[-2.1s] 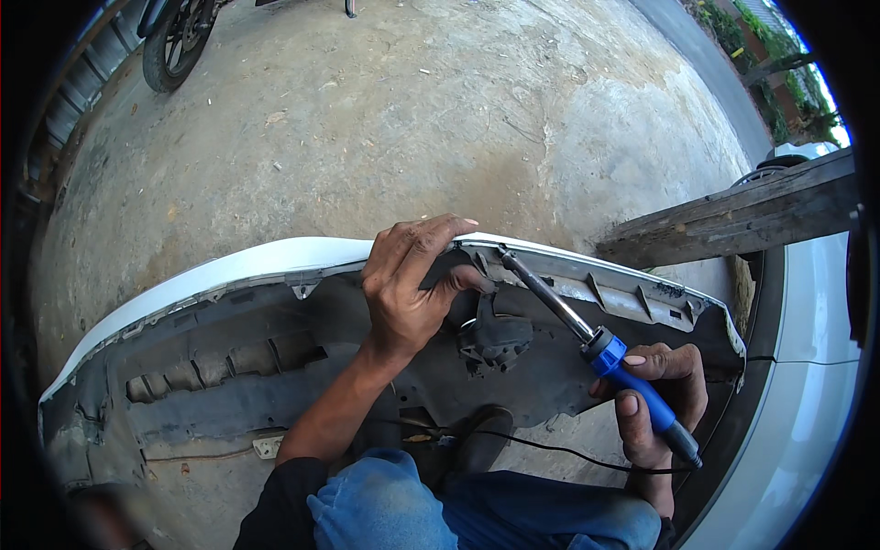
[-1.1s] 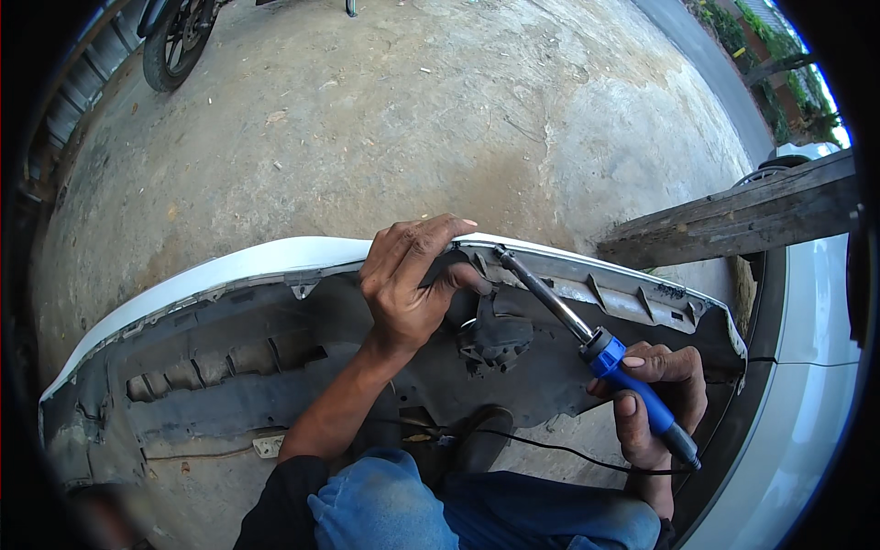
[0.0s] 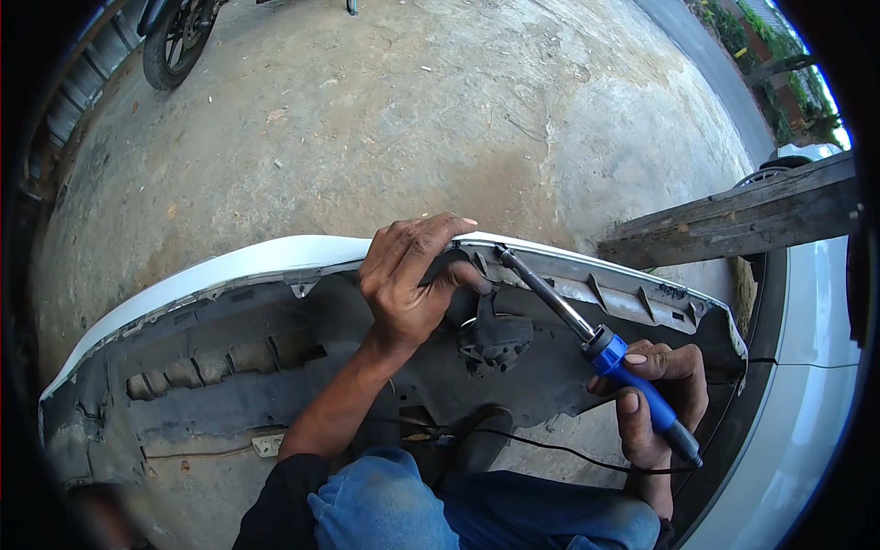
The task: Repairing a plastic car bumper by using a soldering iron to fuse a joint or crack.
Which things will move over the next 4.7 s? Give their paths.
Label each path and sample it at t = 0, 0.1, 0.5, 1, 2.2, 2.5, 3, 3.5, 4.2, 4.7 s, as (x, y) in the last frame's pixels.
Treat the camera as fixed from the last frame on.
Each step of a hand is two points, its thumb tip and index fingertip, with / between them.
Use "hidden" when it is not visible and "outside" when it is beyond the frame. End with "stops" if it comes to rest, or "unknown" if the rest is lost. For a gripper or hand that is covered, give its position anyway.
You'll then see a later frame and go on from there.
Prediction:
left hand: (488, 268)/(463, 220) (487, 270)/(463, 222) (486, 268)/(463, 221) (488, 271)/(463, 221) (490, 271)/(464, 222) (489, 270)/(462, 221) (485, 268)/(463, 225) (478, 271)/(444, 224) (487, 267)/(461, 220) (489, 271)/(462, 221)
right hand: (621, 390)/(640, 361) (621, 391)/(640, 360) (632, 392)/(649, 360) (630, 393)/(648, 362) (626, 394)/(642, 362) (629, 392)/(643, 361) (633, 388)/(645, 357) (605, 394)/(622, 362) (632, 388)/(643, 358) (628, 388)/(641, 355)

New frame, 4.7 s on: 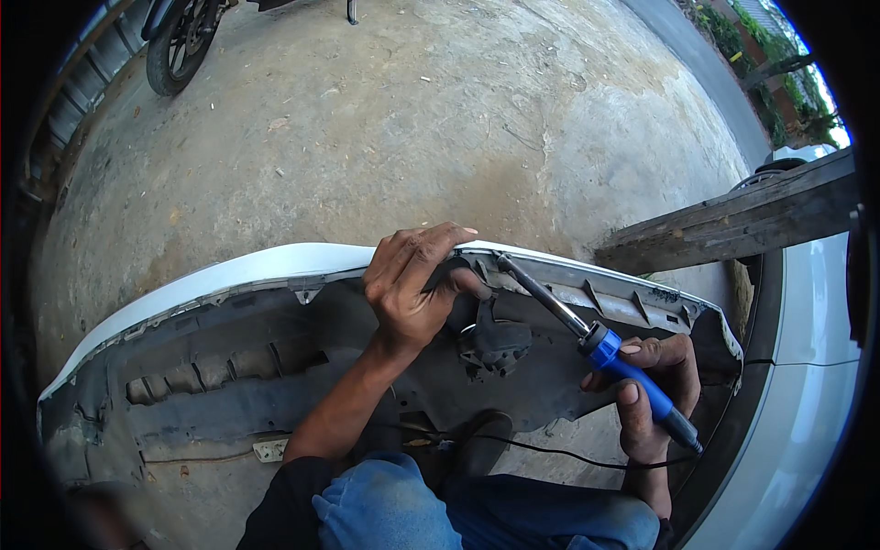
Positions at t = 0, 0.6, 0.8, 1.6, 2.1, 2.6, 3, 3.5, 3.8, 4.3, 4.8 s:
blue-handled soldering iron: (601, 345) (612, 348) (609, 348) (613, 349) (609, 347) (609, 347) (600, 343) (592, 336) (603, 308) (596, 300) (602, 289)
right hand: (624, 387)/(636, 355) (635, 388)/(647, 358) (633, 386)/(645, 356) (637, 386)/(649, 357) (632, 386)/(643, 356) (633, 386)/(642, 356) (625, 382)/(636, 352) (626, 375)/(635, 343) (650, 333)/(649, 306) (642, 323)/(645, 293) (649, 305)/(648, 278)

